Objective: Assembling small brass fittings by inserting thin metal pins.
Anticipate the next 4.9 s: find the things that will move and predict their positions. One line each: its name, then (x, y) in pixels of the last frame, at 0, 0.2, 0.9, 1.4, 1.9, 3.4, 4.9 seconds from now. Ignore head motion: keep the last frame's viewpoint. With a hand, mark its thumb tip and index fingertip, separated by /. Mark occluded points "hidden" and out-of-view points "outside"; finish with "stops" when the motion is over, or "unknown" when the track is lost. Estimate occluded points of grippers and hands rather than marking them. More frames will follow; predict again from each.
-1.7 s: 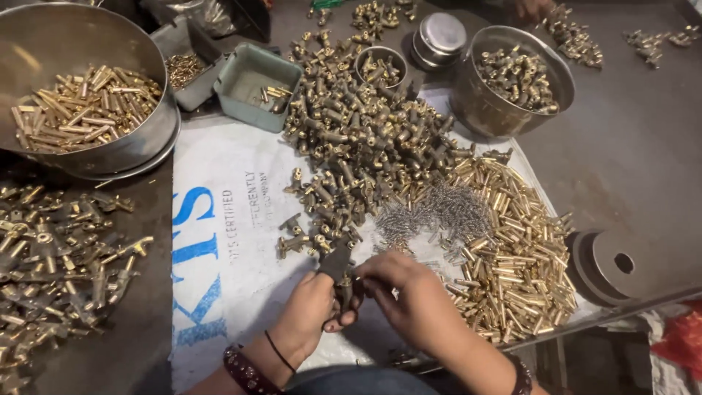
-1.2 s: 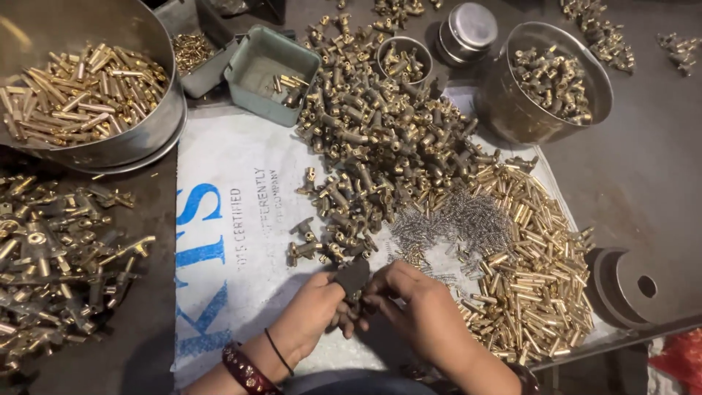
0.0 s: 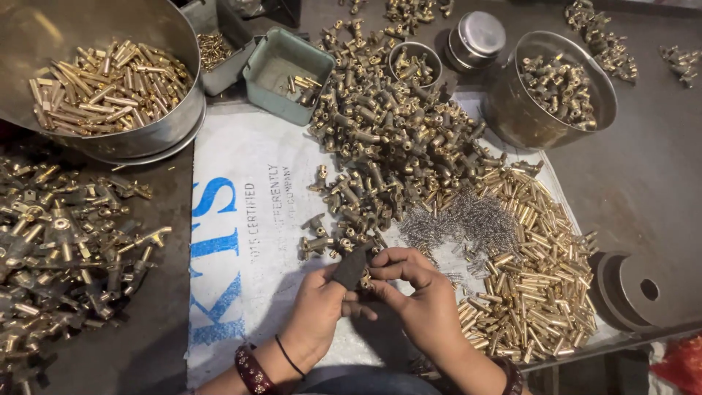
bunch of brass valve fittings: (363, 283) (368, 288) (357, 299) (362, 299) (355, 293) (352, 294) (360, 319)
left hand: (352, 268)/(370, 269) (359, 271)/(376, 273) (352, 271)/(367, 280) (360, 278)/(372, 284) (348, 273)/(366, 282) (346, 259)/(365, 297) (371, 303)/(370, 323)
right hand: (376, 287)/(377, 276) (380, 292)/(383, 285) (376, 296)/(379, 284) (378, 307)/(381, 297) (396, 294)/(401, 281) (408, 250)/(408, 245) (386, 245)/(391, 238)

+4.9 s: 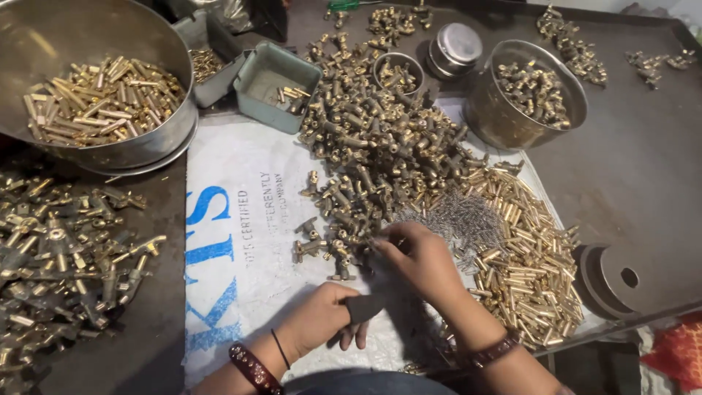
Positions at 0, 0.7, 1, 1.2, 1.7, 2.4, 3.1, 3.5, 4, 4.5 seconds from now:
bunch of brass valve fittings: (353, 321) (357, 303) (353, 299) (355, 311) (367, 308) (368, 309) (363, 310) (362, 310) (353, 327) (352, 316)
thin brass pin: hidden hidden hidden hidden hidden (384, 292) (373, 299) (373, 303) hidden hidden
left hand: (363, 305)/(363, 325) (362, 316)/(383, 308) (367, 316)/(378, 302) (365, 329)/(379, 314) (367, 324)/(391, 316) (362, 330)/(381, 323) (370, 327)/(383, 319) (364, 330)/(378, 322) (371, 300)/(369, 330) (356, 286)/(363, 316)
right hand: (375, 247)/(379, 240) (380, 249)/(381, 237) (376, 282)/(376, 270) (379, 313)/(380, 301) (468, 287)/(474, 277) (394, 284)/(386, 280) (381, 300)/(380, 290) (380, 303)/(378, 291) (409, 282)/(407, 275) (430, 276)/(427, 263)

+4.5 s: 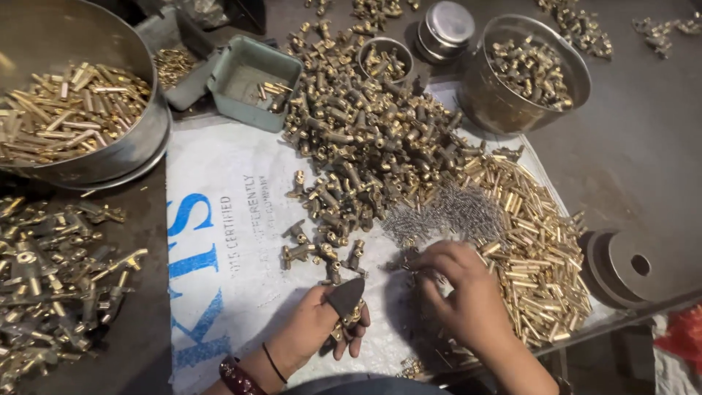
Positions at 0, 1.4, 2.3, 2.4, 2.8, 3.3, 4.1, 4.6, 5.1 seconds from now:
bunch of brass valve fittings: (349, 321) (341, 314) (338, 322) (337, 322) (339, 326) (342, 335) (336, 298) (348, 306) (343, 312)
brass valve fitting: (354, 258) (354, 258) (354, 258) (354, 258) (354, 258) (368, 276) (338, 288) (351, 303) (348, 310)
left hand: (352, 290)/(360, 320) (350, 285)/(358, 314) (345, 283)/(360, 298) (346, 283)/(360, 300) (351, 284)/(368, 301) (367, 310)/(374, 311) (350, 298)/(364, 293) (364, 317)/(372, 302) (366, 322)/(373, 313)
right hand: (428, 276)/(425, 263) (411, 277)/(404, 264) (361, 312)/(363, 301) (363, 311)/(366, 302) (364, 305)/(376, 294) (378, 258)/(377, 248) (360, 292)/(372, 269) (379, 297)/(373, 283) (365, 310)/(368, 301)

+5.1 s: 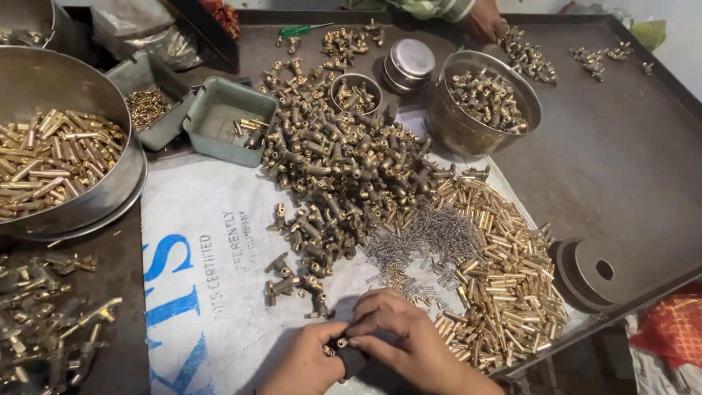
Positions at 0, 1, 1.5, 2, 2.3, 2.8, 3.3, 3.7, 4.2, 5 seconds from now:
bunch of brass valve fittings: (336, 346) (341, 333) (342, 335) (327, 364) (327, 365) (320, 347) (319, 354) (318, 361) hidden hidden
brass valve fitting: (340, 343) (343, 330) (346, 331) (339, 329) (334, 327) (326, 324) hidden hidden hidden hidden
left hand: (359, 354)/(365, 344) (358, 348)/(365, 336) (365, 349)/(366, 339) (350, 338)/(367, 335) (346, 326)/(356, 341) (319, 293)/(339, 334) (321, 313)/(336, 324) (331, 316)/(341, 330) (58, 312)/(31, 294) (305, 313)/(306, 270)
right hand: (358, 342)/(360, 333) (373, 316)/(364, 304) (367, 316)/(358, 308) (353, 346)/(340, 303) (414, 270)/(409, 258) (376, 299)/(373, 283) (344, 339)/(339, 324) (345, 349)/(353, 335) (396, 299)/(399, 293) (382, 284)/(377, 270)

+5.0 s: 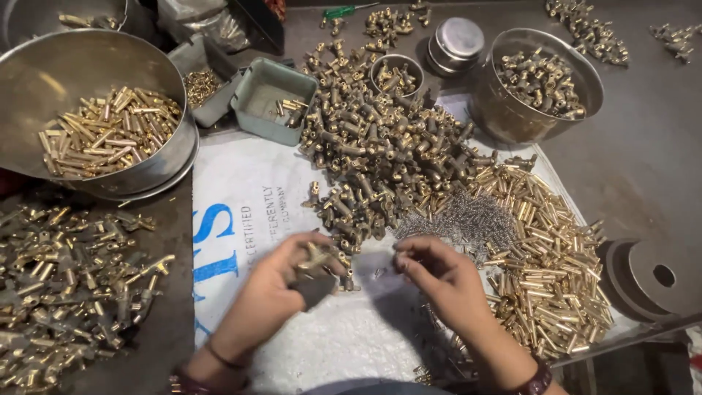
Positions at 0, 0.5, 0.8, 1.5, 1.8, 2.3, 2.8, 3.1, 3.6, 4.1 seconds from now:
brass valve fitting: (316, 261) (365, 298) (365, 298) (374, 315) (377, 315) (362, 337) (353, 305) (351, 316) (350, 320) (308, 279)
left hand: (326, 283)/(330, 243) (383, 313)/(383, 294) (376, 312)/(376, 299) (372, 335)/(388, 328) (368, 338)/(394, 324) (381, 310)/(379, 336) (354, 270)/(367, 313) (348, 278)/(365, 300) (352, 280)/(368, 304) (300, 252)/(316, 270)
right hand: (404, 264)/(400, 250) (393, 300)/(392, 292) (491, 302)/(491, 287) (386, 298)/(385, 297) (392, 293)/(390, 292) (396, 267)/(392, 257) (379, 283)/(379, 273) (368, 306)/(369, 292) (367, 311)/(370, 299) (355, 301)/(345, 282)

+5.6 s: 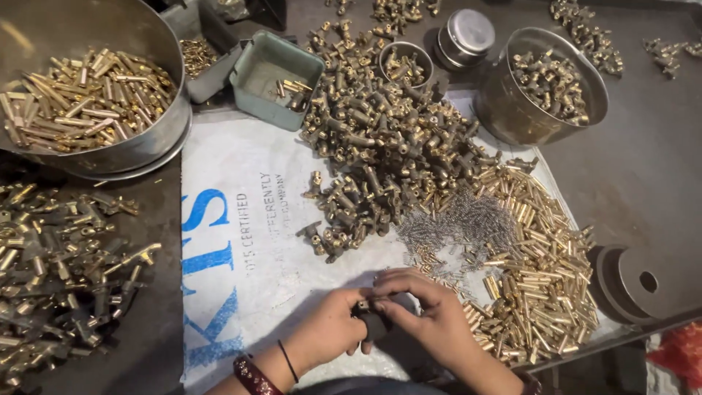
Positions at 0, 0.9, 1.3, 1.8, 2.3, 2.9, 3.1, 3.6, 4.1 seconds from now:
brass valve fitting: (362, 306) (366, 307) (369, 311) (342, 297) (343, 285) (345, 302) hidden hidden hidden
brass valve fitting: hidden hidden hidden hidden hidden hidden hidden (354, 282) (365, 295)
thin brass pin: hidden (455, 244) (379, 303) hidden hidden hidden hidden hidden hidden
left hand: (373, 326)/(390, 314) (364, 328)/(392, 319) (366, 332)/(383, 323) (346, 275)/(359, 291) (334, 258)/(352, 296) (344, 271)/(359, 289) (351, 271)/(363, 298) (368, 292)/(372, 279) (382, 315)/(376, 305)
right hand: (385, 308)/(382, 293) (461, 262)/(460, 244) (394, 297)/(389, 290) (408, 279)/(403, 266) (382, 287)/(381, 276) (360, 301)/(366, 291) (390, 247)/(394, 234) (383, 266)/(381, 246) (383, 262)/(385, 250)

